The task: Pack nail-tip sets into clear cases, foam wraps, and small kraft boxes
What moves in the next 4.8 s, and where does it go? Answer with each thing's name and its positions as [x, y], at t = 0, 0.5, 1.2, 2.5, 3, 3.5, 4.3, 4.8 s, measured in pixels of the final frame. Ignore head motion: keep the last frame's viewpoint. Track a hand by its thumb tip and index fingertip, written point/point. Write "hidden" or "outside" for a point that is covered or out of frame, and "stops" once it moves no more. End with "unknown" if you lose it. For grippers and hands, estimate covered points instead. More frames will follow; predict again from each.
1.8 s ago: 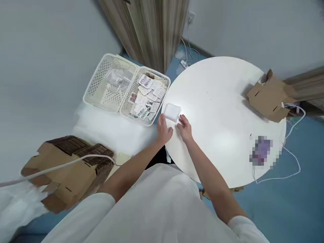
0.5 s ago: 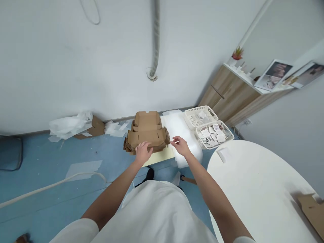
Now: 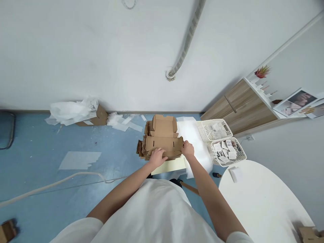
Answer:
small folding kraft box: [164, 137] [168, 136] [181, 145] outside outside outside [256, 241] [256, 236]
left hand: [166, 158]/[166, 153] [167, 157]/[168, 152] [168, 162]/[175, 162] [247, 226]/[237, 210] [249, 223]/[239, 211] [244, 238]/[251, 226] [234, 234]/[238, 240] [240, 242]/[254, 236]
right hand: [182, 149]/[182, 146] [187, 145]/[188, 143] [197, 142]/[190, 143] outside outside outside outside outside

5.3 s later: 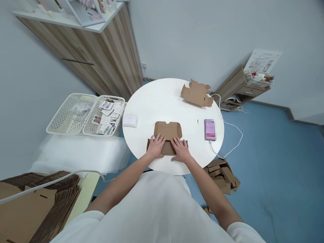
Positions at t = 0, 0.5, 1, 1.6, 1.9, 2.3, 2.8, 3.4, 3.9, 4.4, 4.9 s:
small folding kraft box: [168, 139] [164, 142] [163, 142] [163, 143] [163, 143] [162, 143] [164, 143] [164, 143] [164, 143] [165, 143] [168, 142]
left hand: [164, 156]/[168, 139] [148, 153]/[145, 142] [154, 151]/[152, 143] [149, 149]/[150, 146] [148, 149]/[150, 145] [152, 163]/[154, 139] [154, 161]/[155, 140] [156, 162]/[156, 140] [156, 162]/[156, 140] [156, 162]/[157, 140] [160, 160]/[156, 139]
right hand: [172, 159]/[171, 141] [169, 160]/[168, 143] [165, 160]/[166, 143] [163, 165]/[166, 143] [163, 165]/[165, 143] [164, 164]/[166, 144] [177, 157]/[186, 150] [173, 153]/[175, 150] [175, 154]/[176, 156] [174, 154]/[175, 156] [175, 152]/[179, 158]

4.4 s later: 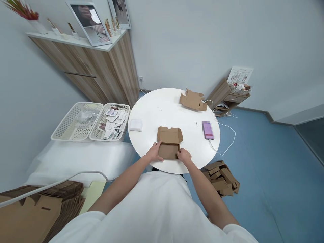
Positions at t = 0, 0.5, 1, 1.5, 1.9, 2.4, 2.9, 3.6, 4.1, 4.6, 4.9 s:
white foam-wrapped nail-tip case: [136, 125] [136, 125] [136, 125] [136, 125] [136, 125] [136, 125] [137, 124] [140, 128] [155, 129] [183, 137] [183, 139]
small folding kraft box: [169, 144] [172, 142] [174, 140] [179, 135] stops
left hand: [163, 161]/[162, 141] [167, 159]/[161, 140] [167, 155]/[164, 146] [172, 151]/[167, 141] [171, 152]/[165, 144] [137, 133]/[132, 129] [135, 129]/[133, 124] [140, 134]/[138, 131] [152, 136]/[149, 132] [175, 144]/[175, 140] [173, 146]/[175, 142]
right hand: [179, 153]/[179, 156] [180, 152]/[183, 157] [183, 150]/[184, 149] [188, 146]/[188, 145] [191, 148]/[191, 147] [159, 136]/[160, 133] [142, 127]/[145, 125] [148, 133]/[149, 131] [161, 134]/[162, 132] [184, 144]/[183, 142] [183, 146]/[181, 144]

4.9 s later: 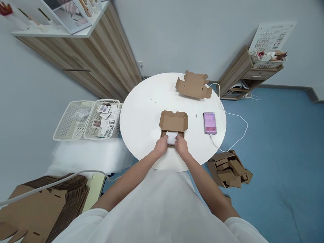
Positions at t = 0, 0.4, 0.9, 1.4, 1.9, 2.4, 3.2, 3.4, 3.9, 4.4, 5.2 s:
small folding kraft box: [173, 129] [173, 129] [173, 129] [172, 129] [170, 126] [170, 134] [172, 129] [172, 130] [171, 132] [170, 131] [165, 143]
left hand: [166, 144]/[168, 139] [168, 143]/[168, 141] [166, 138]/[166, 136] [161, 124]/[161, 124] [159, 126]/[159, 125] [159, 135]/[161, 130] [154, 124]/[158, 125] [163, 126]/[162, 125] [163, 131]/[161, 129] [158, 134]/[156, 128] [154, 148]/[157, 140]
right hand: [177, 142]/[175, 140] [177, 142]/[175, 142] [178, 139]/[177, 139] [185, 121]/[183, 125] [182, 124]/[181, 126] [180, 134]/[180, 128] [190, 125]/[185, 124] [184, 127]/[183, 127] [182, 133]/[183, 132] [183, 134]/[183, 131] [174, 152]/[175, 141]

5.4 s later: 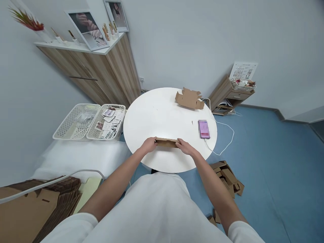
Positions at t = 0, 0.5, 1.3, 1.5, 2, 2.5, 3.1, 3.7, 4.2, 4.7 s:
small folding kraft box: [167, 142] [167, 138] [167, 139] [167, 139] [167, 138] [167, 139] [166, 140] [166, 144] [162, 150] [162, 150]
left hand: [156, 144]/[158, 142] [157, 138]/[158, 134] [156, 140]/[158, 133] [156, 142]/[158, 133] [156, 141]/[158, 134] [157, 137]/[157, 134] [158, 138]/[156, 136] [155, 147]/[155, 142] [153, 151]/[151, 150] [152, 153]/[152, 151]
right hand: [177, 143]/[177, 140] [178, 133]/[177, 138] [178, 135]/[176, 134] [178, 135]/[176, 134] [178, 135]/[176, 134] [177, 140]/[176, 134] [177, 139]/[176, 137] [175, 149]/[176, 143] [172, 156]/[175, 152] [170, 155]/[173, 153]

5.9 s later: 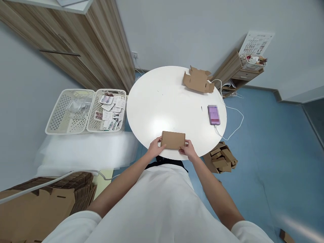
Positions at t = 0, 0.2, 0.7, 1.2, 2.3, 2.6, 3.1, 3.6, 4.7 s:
small folding kraft box: [173, 140] [173, 140] [176, 141] [217, 150] hidden hidden hidden hidden hidden
left hand: [165, 145]/[163, 137] [164, 143]/[161, 137] [166, 145]/[165, 139] [207, 149]/[207, 141] [239, 159]/[237, 153] [204, 146]/[202, 141] [144, 153]/[142, 149] [128, 154]/[126, 151] [108, 129]/[109, 126]
right hand: [181, 146]/[183, 141] [182, 145]/[184, 140] [186, 146]/[188, 142] [225, 160]/[226, 156] [249, 169]/[251, 168] [227, 151]/[226, 147] [160, 153]/[157, 151] [145, 144]/[143, 141] [115, 127]/[114, 121]

